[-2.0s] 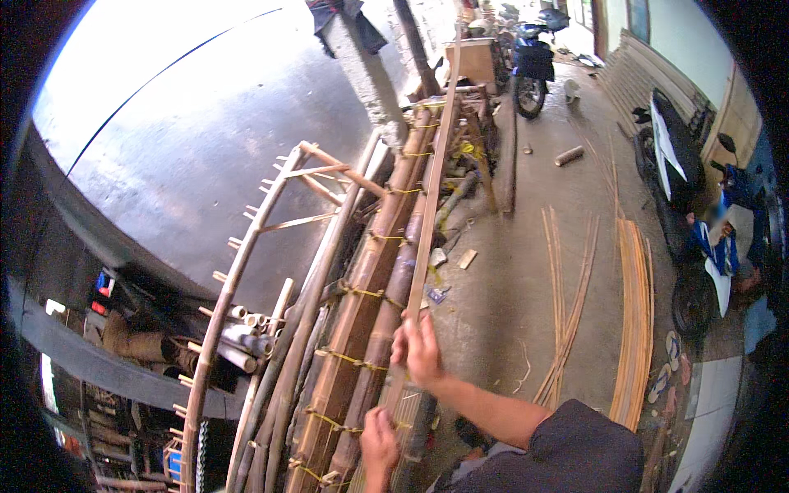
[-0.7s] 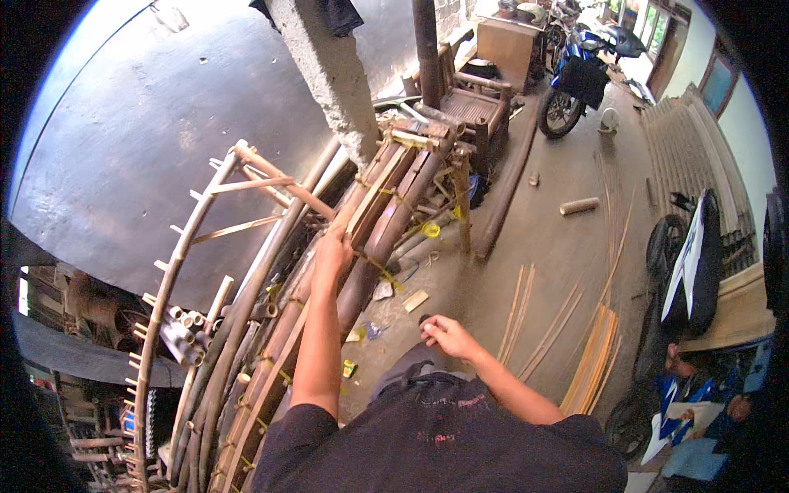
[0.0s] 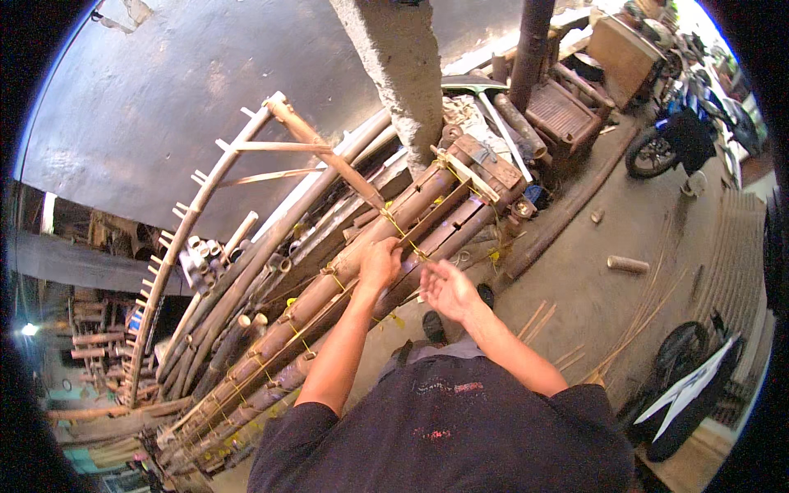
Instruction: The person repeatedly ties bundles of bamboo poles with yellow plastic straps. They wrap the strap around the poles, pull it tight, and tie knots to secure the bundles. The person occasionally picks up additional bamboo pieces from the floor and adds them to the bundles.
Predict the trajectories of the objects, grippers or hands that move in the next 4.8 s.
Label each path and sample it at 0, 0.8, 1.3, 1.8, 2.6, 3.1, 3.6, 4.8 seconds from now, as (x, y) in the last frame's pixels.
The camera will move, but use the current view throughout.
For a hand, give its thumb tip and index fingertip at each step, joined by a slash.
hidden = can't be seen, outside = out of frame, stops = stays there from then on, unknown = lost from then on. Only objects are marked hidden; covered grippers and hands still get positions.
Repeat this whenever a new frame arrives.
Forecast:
long bamboo strip: (360, 283) (357, 282) (357, 282) (399, 242) (343, 296) (317, 321) (306, 332) (282, 349)
yellow cord: (459, 176) (459, 176) (459, 176) (411, 172) (460, 191) (470, 182) stops
yellow cord: (404, 237) (413, 248) (420, 255) (410, 239) stops
yellow cord: (338, 281) hidden hidden hidden hidden (348, 297) (310, 308) (272, 332)
left hand: (401, 248)/(399, 241) (401, 227)/(405, 230) (416, 190)/(405, 186) (460, 195)/(456, 199) (411, 151)/(406, 151) (358, 298)/(349, 286) (348, 290)/(352, 293) (311, 326)/(314, 321)
right hand: (430, 268)/(423, 272) (415, 300)/(431, 300) (488, 239)/(480, 243) (412, 180)/(417, 172) (484, 257)/(488, 253) (368, 294)/(364, 299) (328, 311)/(345, 317) (271, 306)/(284, 300)

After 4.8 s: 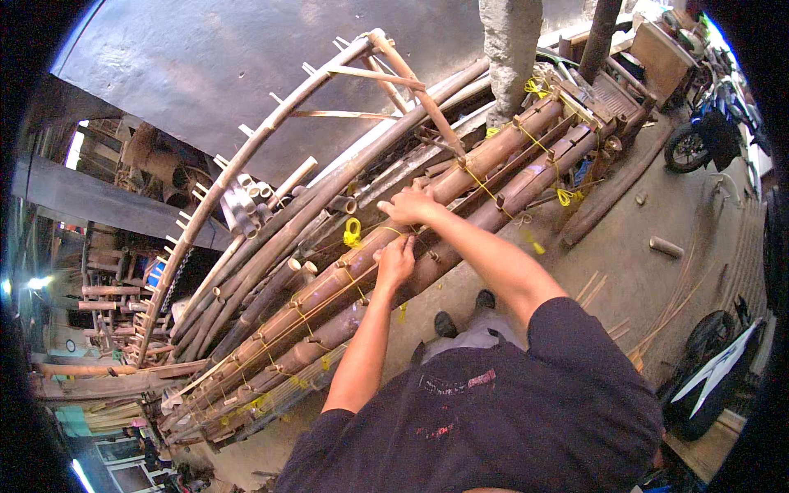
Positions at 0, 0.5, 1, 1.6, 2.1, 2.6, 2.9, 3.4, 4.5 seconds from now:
long bamboo strip: (357, 282) (363, 278) (363, 278) (337, 294) (353, 284) (314, 318) (324, 316) (323, 312) (334, 302)
yellow cord: (382, 229) (407, 233) (465, 194) (465, 194) (465, 194) (465, 194) (465, 194) (465, 194) hidden
yellow cord: (355, 283) (355, 283) (355, 283) (301, 290) (345, 294) stops
yellow cord: (304, 320) (304, 320) (304, 320) (304, 320) (304, 320) (304, 320) (260, 265) (331, 319) (296, 338)
yellow cord: hidden hidden (268, 355) (268, 355) (268, 355) (268, 355) (268, 355) (268, 355) (225, 323)
left hand: (411, 242)/(410, 239) (372, 190)/(379, 193) (296, 203)/(296, 208) (357, 278)/(360, 277) (326, 233)/(331, 233) (307, 317)/(305, 312) (310, 314)/(310, 309) (292, 301)/(299, 302) (272, 343)/(277, 339)
right hand: (373, 210)/(383, 210) (424, 292)/(427, 298) (442, 316)/(421, 324) (317, 254)/(336, 252) (368, 348)/(383, 346) (324, 349)/(318, 349) (269, 298)/(283, 294) (313, 369)/(328, 371) (236, 344)/(245, 345)

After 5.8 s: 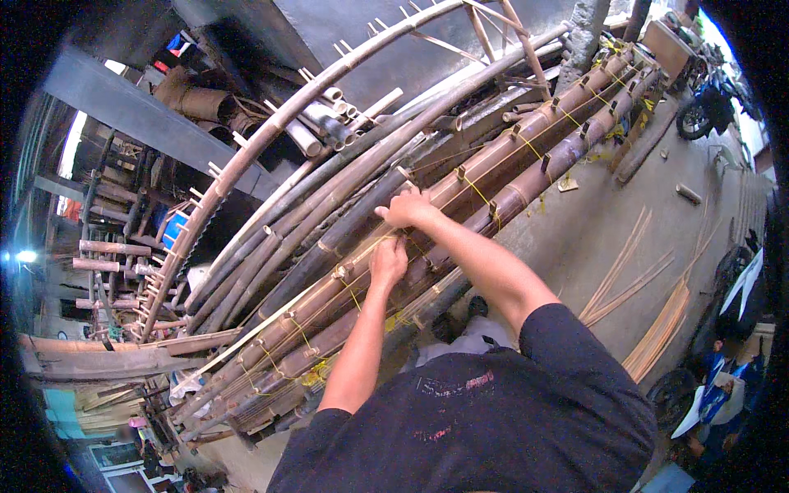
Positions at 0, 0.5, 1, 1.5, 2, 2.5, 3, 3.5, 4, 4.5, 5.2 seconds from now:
long bamboo strip: (456, 201) (450, 214) (450, 214) (452, 215) (425, 228) (425, 228) (421, 235) (422, 236) (422, 236) (405, 250) (364, 280)
yellow cord: (353, 296) (353, 296) (353, 296) (316, 298) (355, 304) (349, 300) stops
yellow cord: (302, 333) (302, 333) (302, 333) (302, 333) (302, 333) (302, 333) (233, 310) (307, 347) (302, 339) stops
yellow cord: hidden hidden hidden hidden hidden hidden (249, 372) (249, 372) (249, 372) (237, 375) (265, 368)
left hand: (403, 237)/(401, 236) (381, 199)/(387, 201) (334, 272)/(333, 269) (350, 284)/(348, 275) (326, 261)/(334, 263) (294, 290)/(292, 284) (309, 322)/(309, 313) (291, 314)/(298, 313) (265, 316)/(267, 311) (278, 351)/(280, 347) (252, 322)/(259, 315)
right hand: (371, 211)/(387, 215) (418, 311)/(434, 312) (378, 332)/(373, 333) (318, 273)/(332, 264) (368, 355)/(382, 356) (335, 375)/(335, 368) (261, 312)/(277, 305) (312, 382)/(328, 384) (300, 394)/(300, 390) (249, 338)/(264, 330) (291, 403)/(304, 402)

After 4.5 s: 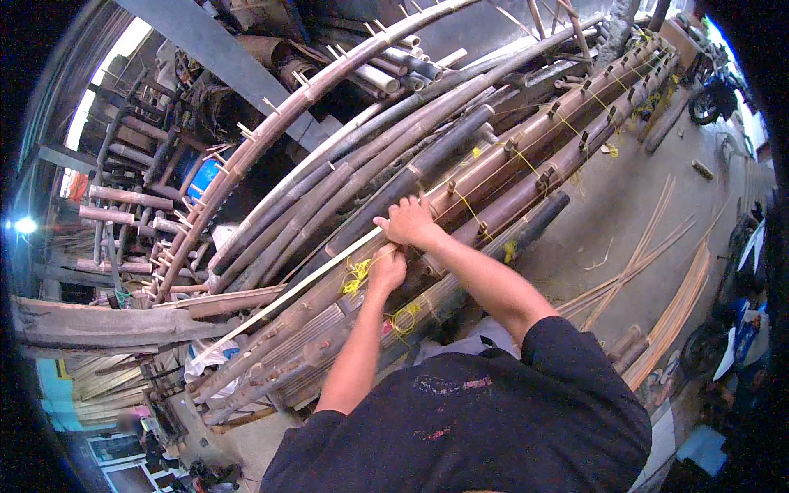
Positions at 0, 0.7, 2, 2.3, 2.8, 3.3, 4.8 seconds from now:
long bamboo strip: (536, 145) (542, 139) (503, 172) (501, 172) hidden hidden hidden
yellow cord: (360, 271) (412, 252) (411, 252) (411, 252) hidden hidden hidden
yellow cord: hidden (373, 308) (294, 262) (374, 305) (367, 299) hidden hidden
left hand: (404, 247)/(402, 247) (384, 201)/(387, 198) (364, 286)/(365, 284) (360, 287)/(364, 287) (353, 234)/(344, 232) (598, 254)/(597, 247) (580, 228)/(579, 227)
right hand: (372, 226)/(387, 220) (416, 320)/(431, 319) (325, 261)/(342, 256) (368, 343)/(384, 340) (412, 332)/(417, 322) (571, 281)/(566, 286) (688, 273)/(687, 275)

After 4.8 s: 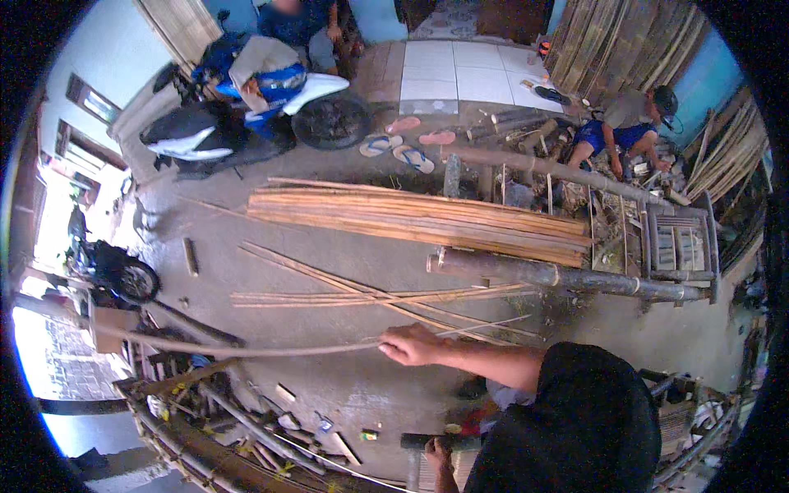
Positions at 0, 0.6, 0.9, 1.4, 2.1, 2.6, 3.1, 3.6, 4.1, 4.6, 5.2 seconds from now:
long bamboo strip: (370, 345) (312, 492) outside outside outside outside outside (215, 471) (243, 481) (253, 487) (222, 470)
left hand: (437, 440)/(433, 436) outside outside outside outside (221, 458)/(215, 451) (182, 434)/(180, 431) (174, 465)/(174, 470) (180, 461)/(182, 464) (179, 459)/(185, 461) (173, 450)/(176, 451)
right hand: (382, 349)/(382, 342) outside outside outside (401, 395)/(403, 388) (348, 326)/(362, 318) (303, 351)/(311, 340) (219, 363)/(224, 354) (188, 382)/(191, 377) (186, 382)/(190, 378) (176, 420)/(183, 417)

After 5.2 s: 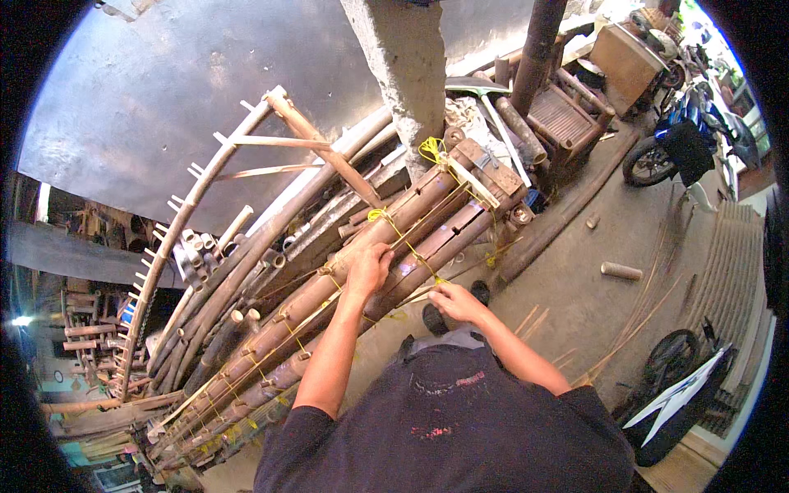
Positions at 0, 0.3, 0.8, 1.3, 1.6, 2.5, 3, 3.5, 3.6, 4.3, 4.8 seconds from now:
long bamboo strip: (341, 293) (351, 287) (349, 288) (344, 288) (343, 292) (389, 260) (395, 251) (369, 271) (369, 271) (299, 340) (297, 333)
yellow cord: (462, 182) (462, 182) (462, 182) (462, 182) (462, 182) (514, 195) (434, 147) (467, 186) (465, 195) stops
yellow cord: (413, 251) (414, 243) (414, 247) (374, 232) (407, 247) (417, 229) stops
yellow cord: (335, 283) (335, 283) (335, 283) (335, 283) (335, 283) (335, 283) (335, 283) (335, 283) (335, 283) (335, 283) (348, 297)
left hand: (389, 254)/(388, 249) (405, 251)/(397, 246) (407, 248)/(399, 248) (402, 245)/(399, 244) (402, 246)/(400, 247) (461, 205)/(453, 200) (460, 198)/(457, 204) (409, 137)/(411, 141) (408, 146)/(405, 151) (353, 296)/(343, 289) (357, 294)/(348, 288)
right hand: (432, 295)/(432, 297) (446, 240)/(435, 247) (446, 247)/(436, 256) (361, 224)/(373, 216) (411, 300)/(424, 299) (477, 195)/(470, 195) (431, 148)/(437, 169) (481, 270)/(492, 268) (483, 269)/(493, 267) (387, 304)/(376, 311) (386, 293)/(374, 299)

